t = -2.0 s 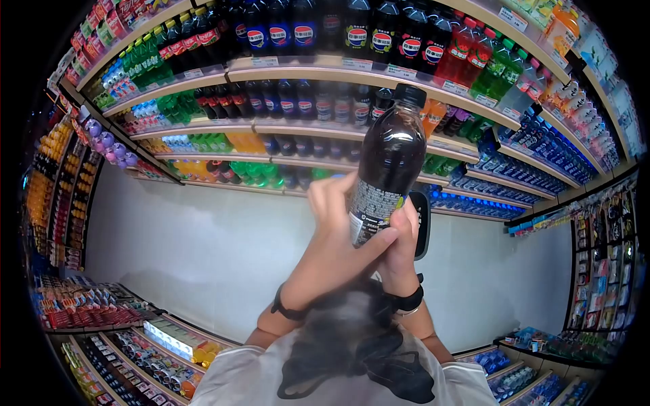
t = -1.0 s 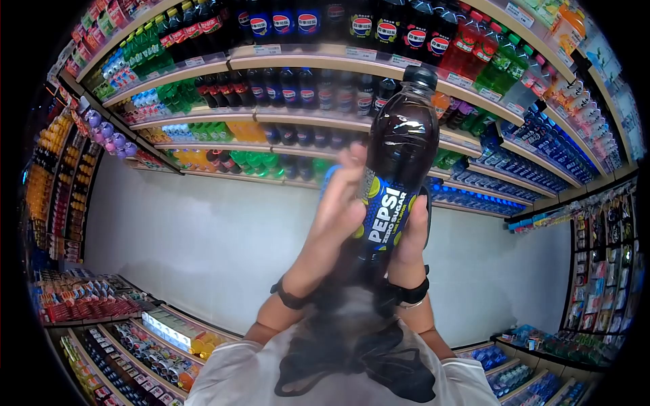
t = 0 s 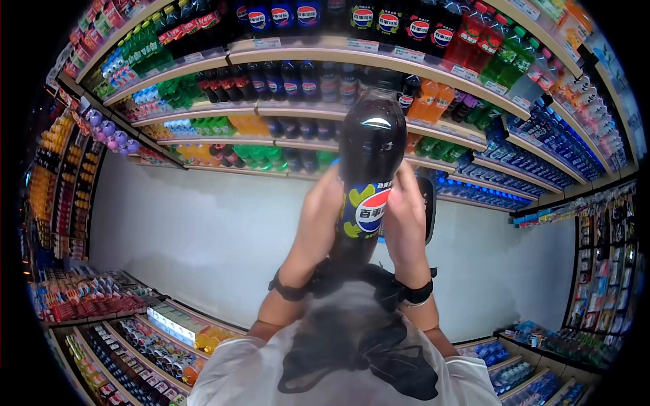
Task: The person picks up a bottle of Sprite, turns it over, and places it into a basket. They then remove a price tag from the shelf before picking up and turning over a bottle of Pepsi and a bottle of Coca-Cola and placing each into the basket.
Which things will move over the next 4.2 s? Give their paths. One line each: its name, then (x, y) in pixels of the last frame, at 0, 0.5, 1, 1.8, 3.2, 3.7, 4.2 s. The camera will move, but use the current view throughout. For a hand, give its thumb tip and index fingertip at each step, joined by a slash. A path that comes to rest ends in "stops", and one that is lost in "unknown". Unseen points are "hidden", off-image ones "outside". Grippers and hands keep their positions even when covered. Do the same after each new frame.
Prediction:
black-capped lime Pepsi bottle: (369, 173) (363, 168) (352, 175) (381, 180) (361, 161) (369, 165) (350, 155)
left hand: (335, 178)/(348, 156) (355, 184)/(338, 151) (332, 177)/(341, 158) (356, 185)/(368, 165) (350, 191)/(343, 151) (341, 188)/(342, 161) (328, 186)/(319, 153)
right hand: (395, 187)/(381, 149) (385, 185)/(370, 150) (384, 190)/(374, 156) (407, 202)/(383, 173) (417, 184)/(409, 154) (386, 190)/(364, 167) (357, 177)/(349, 154)

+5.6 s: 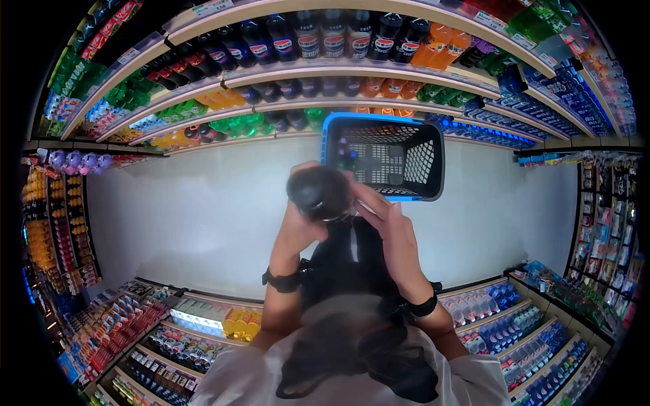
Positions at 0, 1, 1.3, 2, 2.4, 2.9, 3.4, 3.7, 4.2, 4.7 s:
black-capped lime Pepsi bottle: (321, 195) (384, 168) (379, 161) (356, 146) (352, 144) stops
left hand: (328, 245)/(327, 164) (379, 149)/(385, 153) (377, 147)/(382, 149) (363, 136)/(355, 138) (360, 140)/(351, 136) (359, 145)/(351, 135) (362, 148)/(350, 138) (363, 155)/(351, 146) (357, 170)/(357, 169) (333, 193)/(332, 195)
right hand: (389, 206)/(358, 186) (394, 155)/(386, 156) (389, 146)/(385, 148) (361, 136)/(358, 137) (359, 135)/(358, 139) (359, 136)/(356, 140) (359, 137)/(355, 141) (360, 144)/(357, 149) (382, 170)/(384, 175) (371, 183)/(373, 193)

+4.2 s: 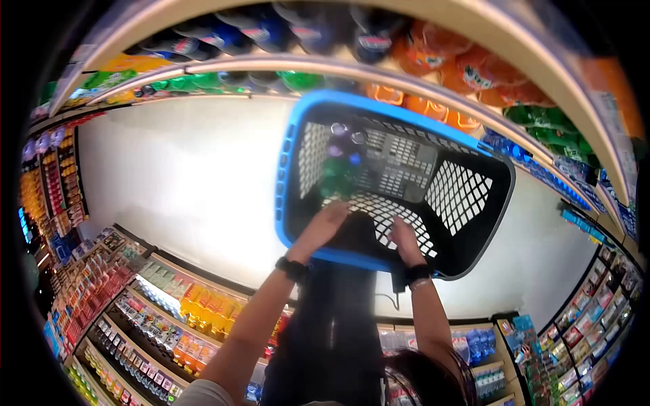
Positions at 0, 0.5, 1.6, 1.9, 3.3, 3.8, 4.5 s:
left hand: (345, 212)/(347, 206) (260, 307)/(262, 298) unknown
right hand: (392, 213)/(392, 226) (346, 293)/(346, 302) unknown

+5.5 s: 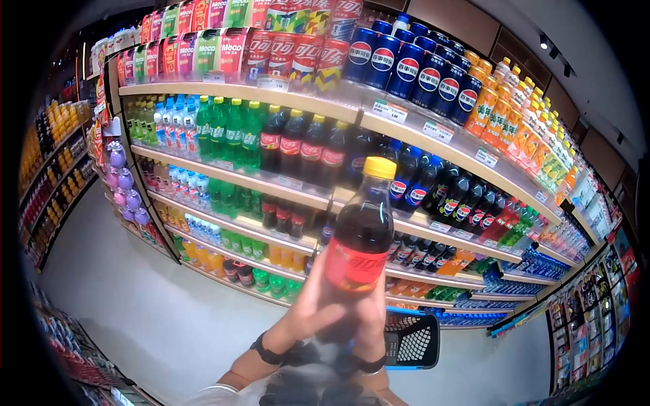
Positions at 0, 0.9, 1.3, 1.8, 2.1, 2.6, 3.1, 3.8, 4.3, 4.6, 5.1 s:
yellow-capped Coca-Cola bottle: (359, 249) (390, 265) (373, 265) (419, 222) (392, 240) (387, 239) (390, 249) (369, 272) (383, 262) (393, 254) (379, 260)
left hand: (347, 307)/(333, 240) (379, 315)/(358, 257) (352, 313)/(334, 264) (421, 308)/(361, 234) (396, 315)/(345, 246) (387, 324)/(338, 255) (374, 324)/(346, 264) (365, 337)/(338, 271) (375, 318)/(352, 259) (384, 308)/(358, 255) (375, 312)/(347, 264)
right hand: (366, 300)/(371, 242) (401, 311)/(406, 256) (376, 322)/(392, 258) (418, 289)/(453, 223) (401, 307)/(441, 228) (402, 305)/(369, 257) (404, 314)/(378, 259) (396, 327)/(396, 260) (397, 315)/(372, 275) (400, 308)/(385, 275) (388, 316)/(383, 275)

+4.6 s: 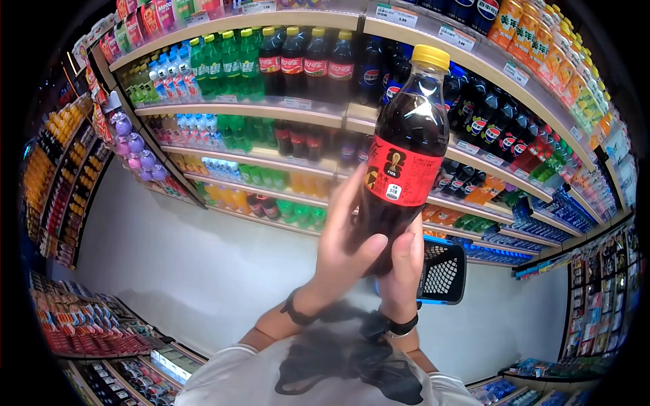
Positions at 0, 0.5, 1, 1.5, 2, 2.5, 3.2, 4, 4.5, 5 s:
yellow-capped Coca-Cola bottle: (402, 164) (384, 172) (384, 176) (398, 176) (397, 193) (367, 183) (363, 185) (350, 175) (377, 170) (376, 170)
left hand: (387, 235)/(357, 166) (375, 241)/(345, 178) (365, 232)/(348, 180) (384, 249)/(349, 187) (398, 265)/(356, 189) (364, 248)/(317, 185) (379, 241)/(329, 182) (337, 206)/(336, 173) (363, 221)/(337, 169) (376, 224)/(348, 166)
right hand: (409, 236)/(395, 192) (391, 247)/(392, 192) (398, 236)/(378, 192) (404, 239)/(387, 205) (433, 253)/(399, 210) (382, 254)/(376, 197) (348, 246)/(383, 196) (360, 242)/(371, 180) (372, 232)/(399, 179) (386, 232)/(402, 176)

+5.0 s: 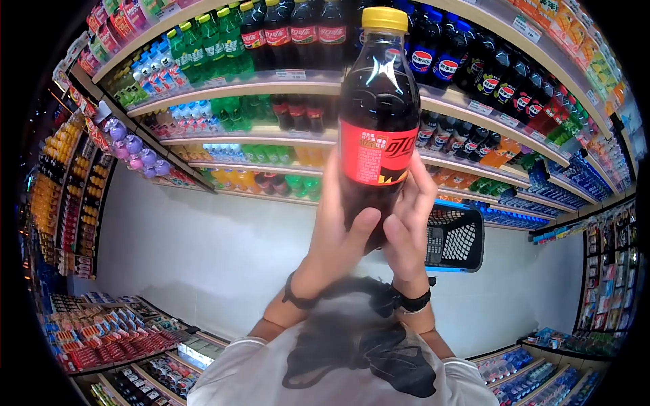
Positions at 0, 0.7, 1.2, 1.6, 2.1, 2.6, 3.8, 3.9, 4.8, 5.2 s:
yellow-capped Coca-Cola bottle: (377, 142) (392, 147) (389, 148) (403, 159) (405, 167) (403, 185) (389, 185) (382, 187) (359, 174) (367, 175)
left hand: (382, 213)/(344, 139) (361, 209)/(372, 153) (368, 207)/(371, 156) (370, 210)/(368, 162) (396, 246)/(368, 168) (403, 242)/(379, 171) (403, 242)/(364, 171) (388, 242)/(354, 171) (347, 224)/(339, 161) (359, 225)/(342, 157)
right hand: (395, 221)/(411, 147) (419, 215)/(410, 155) (407, 217)/(408, 162) (404, 234)/(429, 173) (386, 247)/(436, 188) (385, 243)/(442, 192) (394, 233)/(408, 178) (399, 235)/(407, 176) (399, 236)/(396, 170) (392, 242)/(403, 170)

